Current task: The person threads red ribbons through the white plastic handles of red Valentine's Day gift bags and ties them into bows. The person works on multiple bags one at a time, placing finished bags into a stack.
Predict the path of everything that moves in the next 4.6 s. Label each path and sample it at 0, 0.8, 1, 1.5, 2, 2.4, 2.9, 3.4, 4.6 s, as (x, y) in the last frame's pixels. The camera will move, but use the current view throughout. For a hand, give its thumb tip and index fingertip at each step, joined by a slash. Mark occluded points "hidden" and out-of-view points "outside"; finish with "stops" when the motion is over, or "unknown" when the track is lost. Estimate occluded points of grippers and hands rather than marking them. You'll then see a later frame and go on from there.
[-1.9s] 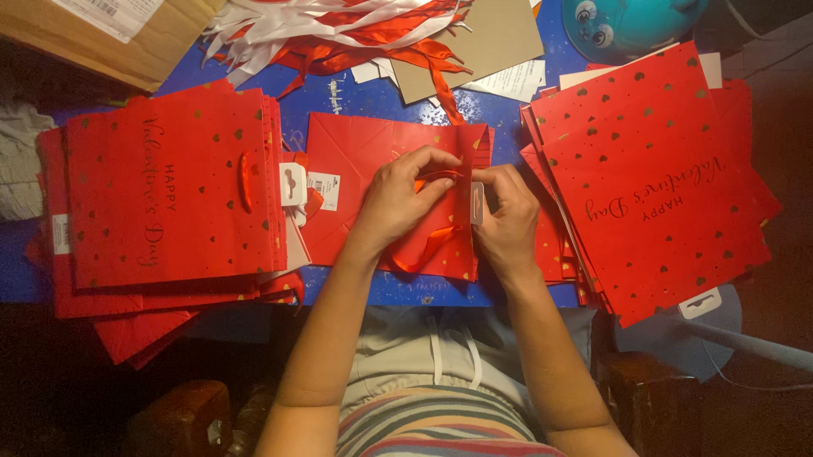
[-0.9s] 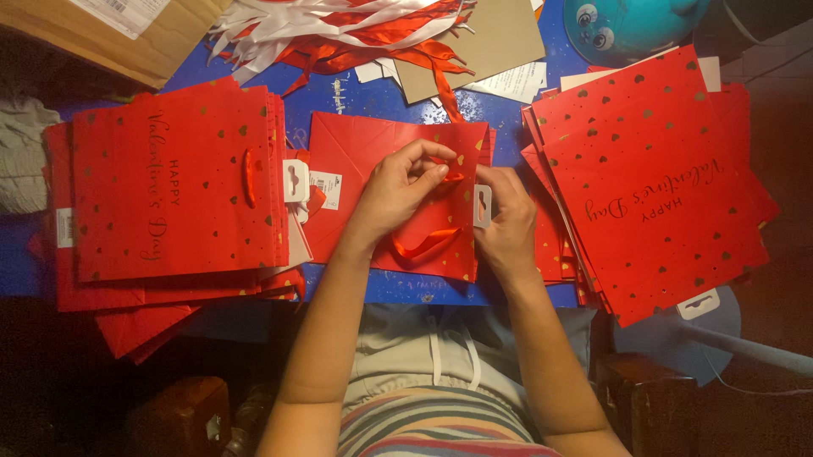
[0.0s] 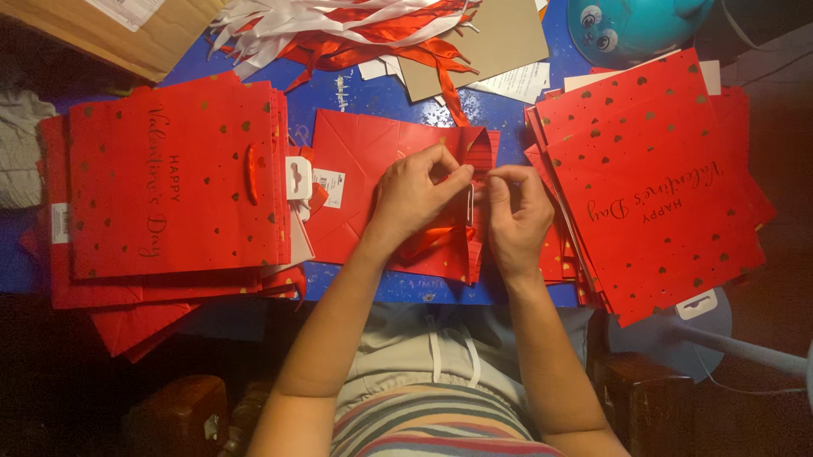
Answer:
red satin ribbon: (426, 240) (435, 235) (437, 234) (441, 238) (446, 235) (464, 211) (445, 193) (449, 204) (445, 208)
left hand: (470, 171)/(451, 175) (469, 171)/(452, 178) (469, 173)/(455, 178) (471, 172)/(454, 179) (458, 190)/(457, 175) (453, 211)/(463, 174) (424, 170)/(438, 143) (448, 185)/(458, 160) (472, 177)/(451, 182)
right hand: (491, 176)/(492, 173) (475, 187)/(480, 169) (476, 185)/(478, 176) (476, 187)/(476, 173) (479, 187)/(484, 178) (478, 188)/(486, 177) (501, 179)/(498, 175) (502, 185)/(506, 168) (480, 192)/(480, 184)

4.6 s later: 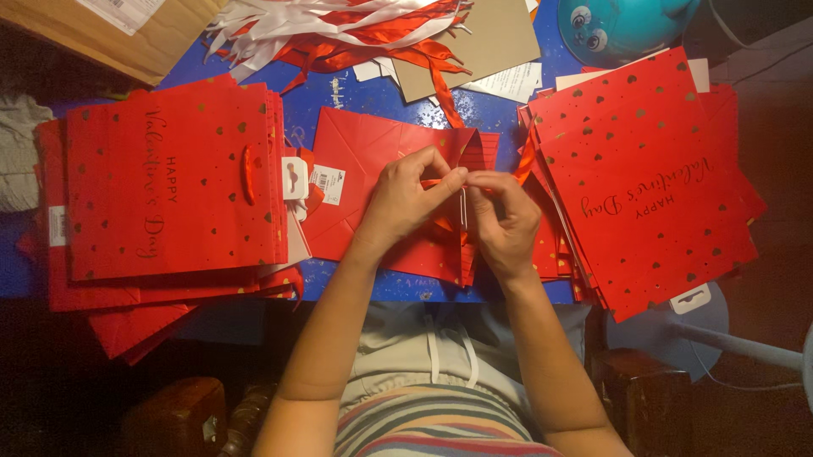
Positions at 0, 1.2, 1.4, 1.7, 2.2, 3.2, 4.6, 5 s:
red Valentine's gift bag: (399, 194) (387, 204) (376, 210) (372, 230) (366, 253) (411, 190) (101, 191) (101, 191)
red satin ribbon: (440, 203) (502, 223) (488, 231) (462, 247) (397, 287) hidden hidden hidden
red satin ribbon: (443, 93) (443, 93) (443, 93) (443, 93) (443, 93) (443, 93) (398, 142) (429, 164)
left hand: (465, 172)/(446, 178) (444, 181)/(430, 189) (437, 198)/(414, 206) (416, 263)/(382, 279) (363, 249)/(335, 268) (305, 401)/(316, 393) (221, 248)/(242, 255) (303, 243)/(321, 247)
right hand: (473, 187)/(474, 179) (457, 225)/(464, 172) (452, 220)/(445, 184) (413, 252)/(419, 238) (452, 314)/(423, 295) (506, 250)/(512, 240) (324, 212)/(317, 193) (348, 227)/(349, 217)

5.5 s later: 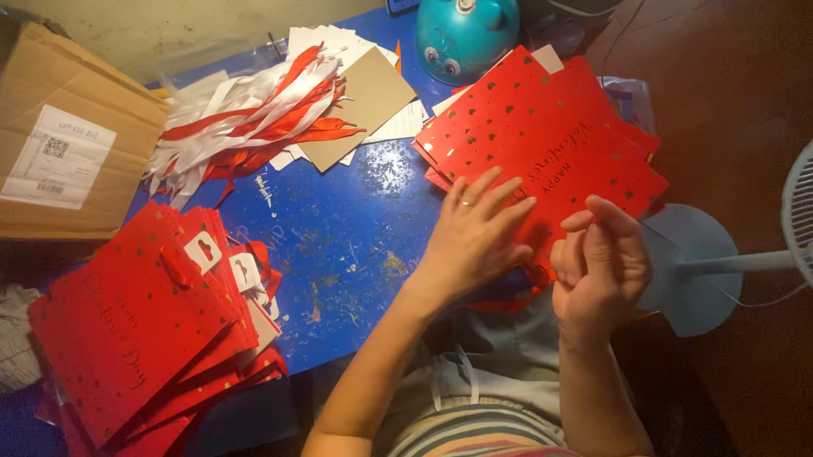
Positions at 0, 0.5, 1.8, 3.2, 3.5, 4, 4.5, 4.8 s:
red Valentine's gift bag: (544, 155) (547, 148) (368, 217) (352, 209) stops
red satin ribbon: (514, 302) (597, 279) (450, 217) (378, 233) (380, 237) (357, 203) (355, 206) (340, 187)
left hand: (524, 253)/(528, 197) (585, 258)/(575, 205) (454, 243)/(408, 189) (390, 245)/(389, 236) (387, 238)/(389, 226) (360, 210)/(360, 211) (391, 225)/(383, 214) (362, 205)/(353, 197)
right hand: (602, 228)/(596, 205) (655, 215)/(645, 202) (464, 216)/(459, 210) (402, 241)/(402, 235) (402, 237)/(401, 230) (409, 230)/(402, 213) stops

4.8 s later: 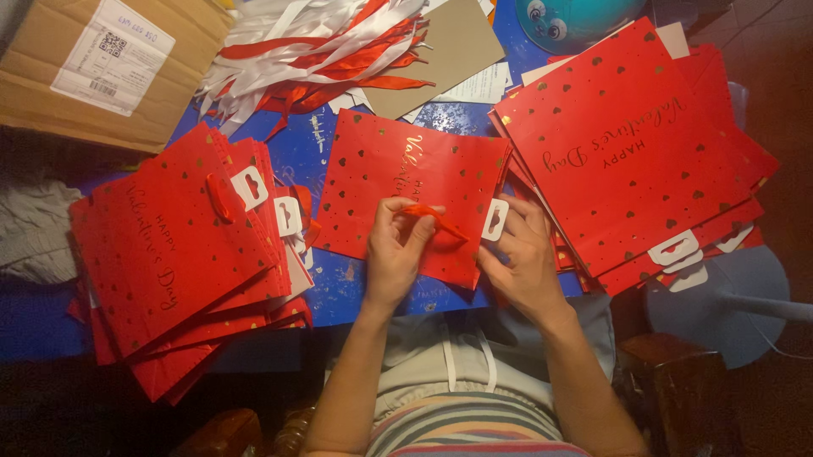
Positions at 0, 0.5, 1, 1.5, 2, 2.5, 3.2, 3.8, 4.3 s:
red Valentine's gift bag: (410, 197) (411, 201) (410, 201) (411, 200) (411, 198) (412, 199) (408, 204) (410, 215) (407, 221)
red satin ribbon: (434, 218) (426, 216) (444, 210) (401, 230) (392, 195) (405, 187) (383, 207) (379, 272) (453, 242)
left hand: (433, 216)/(423, 203) (446, 225)/(445, 218) (460, 249)/(453, 237) (457, 248)/(451, 224) (459, 244)/(452, 229) (457, 241)/(450, 228) (430, 232)/(434, 216) (307, 240)/(330, 210) (461, 220)/(459, 214)
right hand: (475, 250)/(471, 226) (477, 253)/(472, 232) (475, 254)/(470, 231) (475, 253)/(470, 230) (477, 254)/(473, 229) (478, 251)/(474, 227) (476, 247)/(502, 199) (483, 245)/(502, 198) (483, 250)/(492, 216)

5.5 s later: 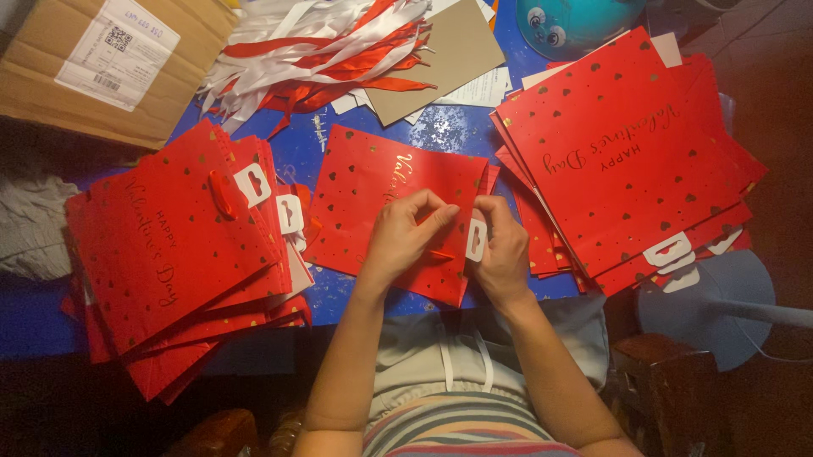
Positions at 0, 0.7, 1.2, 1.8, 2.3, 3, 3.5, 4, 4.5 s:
red satin ribbon: (438, 251) (444, 239) (442, 252) (483, 215) (491, 225) (487, 199) (500, 189) (501, 183) (490, 201)
right hand: (468, 220)/(475, 208) (489, 212)/(489, 204) (469, 225)/(467, 212) (496, 215)/(496, 205) (472, 223)/(471, 214) (463, 220)/(461, 212) (464, 214)/(464, 212) (470, 216)/(470, 212) (462, 217)/(463, 213)

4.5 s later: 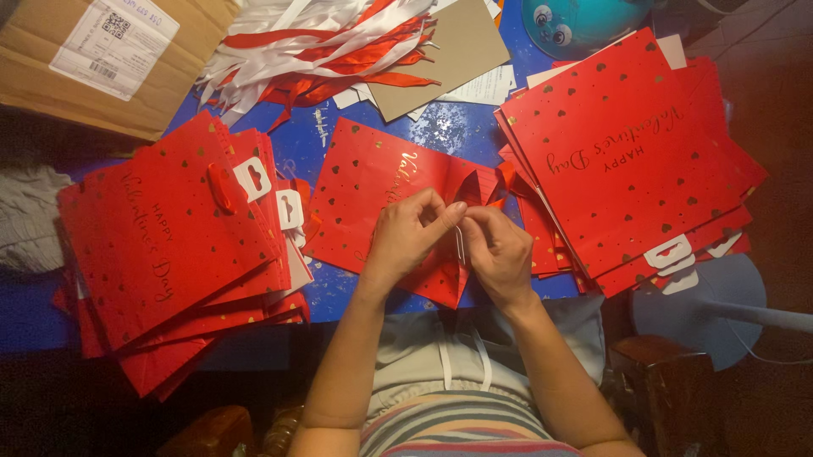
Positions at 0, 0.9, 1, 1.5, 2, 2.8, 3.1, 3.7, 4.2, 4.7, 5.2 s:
red Valentine's gift bag: (398, 212) (381, 228) (383, 236) (392, 257) (398, 208) (411, 230) (389, 236) (412, 235) (414, 225) stops
red satin ribbon: (495, 203) hidden hidden hidden (458, 258) (498, 269) hidden hidden hidden hidden hidden
red satin ribbon: (382, 79) (382, 79) (382, 79) (382, 79) (382, 79) (382, 79) (382, 79) (358, 80) (386, 129) (414, 163) (654, 268)
left hand: (461, 208)/(441, 224) (437, 219)/(413, 239) (446, 240)/(422, 253) (440, 273)/(402, 284) (486, 293)/(469, 236) (452, 312)/(458, 295) (529, 375)/(523, 364) (429, 101)/(430, 73) (487, 188)/(496, 160) (494, 226)/(501, 208) (514, 253)/(490, 190)
right hand: (466, 219)/(467, 214) (453, 261)/(448, 260) (440, 276)/(443, 274) (426, 319)/(428, 309) outside (491, 312)/(500, 280) (524, 294)/(529, 262) (470, 227)/(466, 207) (502, 204)/(507, 178) (544, 229)/(543, 225) (800, 350)/outside

